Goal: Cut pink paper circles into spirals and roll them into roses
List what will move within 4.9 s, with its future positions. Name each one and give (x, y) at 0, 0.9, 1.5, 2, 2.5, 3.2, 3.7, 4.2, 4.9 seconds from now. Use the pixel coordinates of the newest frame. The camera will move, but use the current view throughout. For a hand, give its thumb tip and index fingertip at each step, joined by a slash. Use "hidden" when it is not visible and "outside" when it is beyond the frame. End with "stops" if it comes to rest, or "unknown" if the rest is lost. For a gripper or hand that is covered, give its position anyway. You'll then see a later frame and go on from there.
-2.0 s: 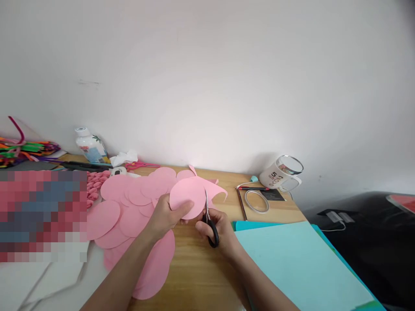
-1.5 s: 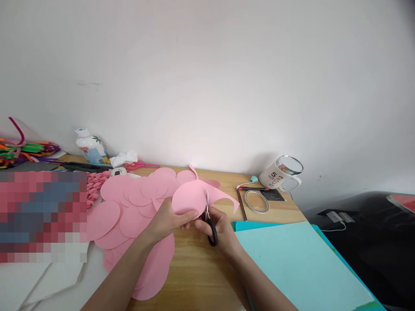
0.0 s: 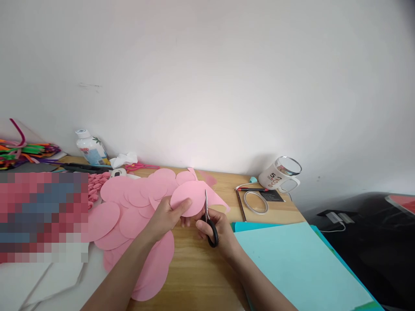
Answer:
pink paper offcut: (215, 198) (214, 194) (213, 192) (212, 191) (209, 175) (207, 184) stops
left hand: (196, 206)/(191, 219) (196, 215)/(191, 223) (197, 212)/(190, 222) (194, 207)/(190, 215) (195, 208)/(189, 222) (194, 212)/(190, 219) (194, 213)/(189, 220) (194, 210)/(188, 218) (192, 202)/(182, 218)

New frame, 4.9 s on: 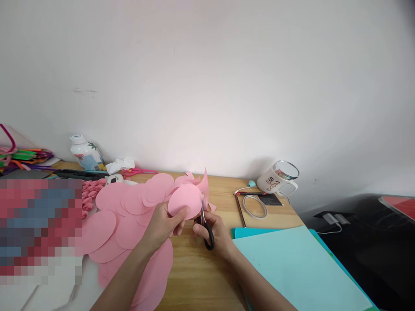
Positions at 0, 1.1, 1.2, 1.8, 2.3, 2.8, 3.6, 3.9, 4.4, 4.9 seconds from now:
black-handled scissors: (206, 226) (211, 229) (211, 229) (210, 229) (211, 229) (211, 229) (211, 229) (213, 227) (226, 217) (221, 220)
pink paper circle: (185, 201) (187, 204) (187, 204) (187, 202) (188, 203) (187, 202) (187, 199) (187, 199) (194, 207) (193, 207)
right hand: (194, 227)/(195, 228) (199, 228)/(203, 235) (199, 228)/(201, 233) (198, 227)/(199, 231) (200, 227)/(200, 229) (200, 227)/(200, 231) (200, 227)/(200, 233) (201, 223)/(202, 230) (213, 209)/(211, 208) (208, 214)/(208, 218)

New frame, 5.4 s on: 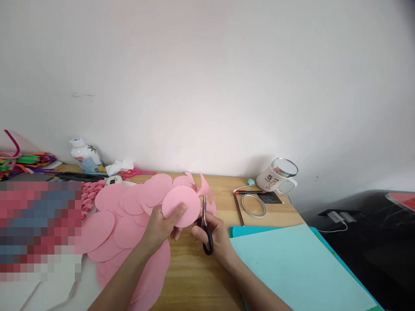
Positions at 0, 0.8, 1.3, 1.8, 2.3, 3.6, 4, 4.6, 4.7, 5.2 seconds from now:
black-handled scissors: (206, 229) (205, 230) (227, 216) (222, 214) (243, 211) (240, 219) stops
pink paper circle: (181, 206) (182, 209) (115, 200) (126, 202) (126, 202) hidden hidden hidden hidden hidden
pink paper offcut: (206, 192) (206, 192) (206, 192) (193, 244) (186, 249) outside hidden hidden hidden hidden
pile of pink paper circles: (127, 229) (127, 229) (127, 229) (127, 229) (127, 229) (127, 229) (134, 241) (146, 222) (149, 225) (162, 222)
stack of turquoise paper sheets: (300, 268) (300, 268) (300, 268) (300, 268) (300, 268) (300, 268) (300, 268) (300, 268) (300, 268) (302, 282)
left hand: (189, 211)/(181, 227) (189, 211)/(181, 227) (141, 185)/(147, 193) (195, 242)/(201, 208) (180, 207)/(188, 208) outside (152, 226)/(157, 206) (164, 243)/(170, 224) (156, 231)/(157, 213) (176, 235)/(170, 217)
right hand: (191, 230)/(196, 232) (190, 234)/(194, 232) (217, 205)/(221, 202) (213, 203)/(215, 200) (248, 217)/(245, 206) (337, 276)/outside unknown

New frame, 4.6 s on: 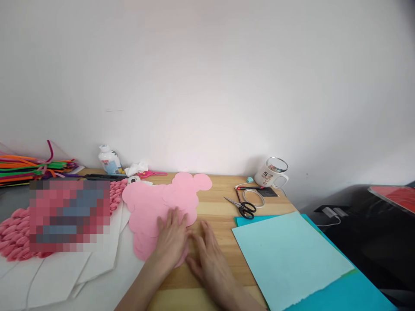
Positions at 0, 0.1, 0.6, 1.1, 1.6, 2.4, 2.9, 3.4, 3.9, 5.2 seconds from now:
pile of pink paper circles: (162, 214) (165, 216) (176, 214) (186, 223) (188, 225) (192, 228) (194, 229) (196, 227) (195, 231) (193, 253)
stack of turquoise paper sheets: (300, 262) (300, 262) (300, 260) (296, 253) stops
left hand: (182, 227)/(184, 213) (175, 217)/(173, 204) (191, 221)/(183, 208) (172, 207)/(163, 199) (165, 203)/(163, 196) (174, 196)/(178, 192) (167, 206)/(176, 195) (153, 203)/(162, 180) (149, 209)/(163, 190) (189, 211)/(193, 206)
right hand: (194, 259)/(189, 235) (210, 256)/(206, 238) (244, 247)/(245, 234) (195, 184)/(195, 177) (196, 196)/(193, 189) (172, 269)/(164, 256) (166, 269)/(165, 258) (156, 268)/(155, 254) (171, 223)/(169, 207) (202, 231)/(200, 214)

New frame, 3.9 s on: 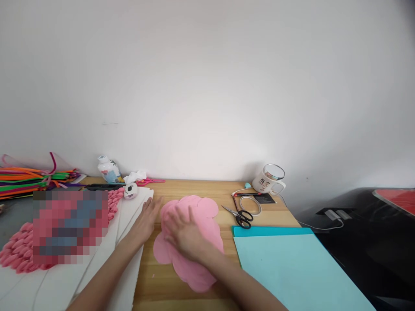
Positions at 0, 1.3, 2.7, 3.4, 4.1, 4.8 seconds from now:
pile of pink paper circles: (192, 240) (189, 261) (184, 219) (184, 221) (185, 226) (187, 228)
left hand: (148, 218)/(161, 199) (185, 221)/(189, 216) (178, 202)/(179, 193) (177, 203)/(179, 196) (180, 209)/(184, 204) (183, 210)/(188, 204)
right hand: (167, 235)/(166, 218) (198, 241)/(196, 224) (186, 244)/(191, 211) (184, 247)/(193, 210) (185, 248)/(191, 217) (186, 249)/(192, 217)

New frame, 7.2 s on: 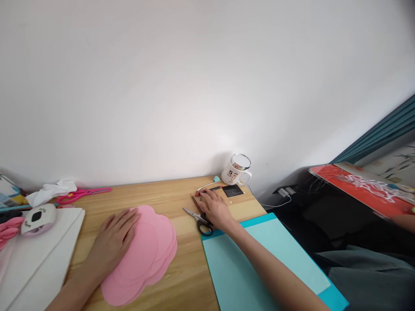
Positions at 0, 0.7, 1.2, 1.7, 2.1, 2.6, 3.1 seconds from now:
brown pencil: (196, 205) (196, 210) (192, 212) stops
left hand: (132, 228)/(140, 215) (130, 232)/(139, 214) (132, 228)/(141, 216) (122, 226)/(130, 215) (131, 230)/(137, 221) (133, 231)/(139, 225) (128, 229)/(135, 222)
right hand: (203, 197)/(202, 191) (191, 196)/(193, 194) (230, 202)/(236, 196) (146, 271)/(154, 232) (168, 240)/(174, 218) (155, 236)/(164, 225) (136, 244)/(150, 223)

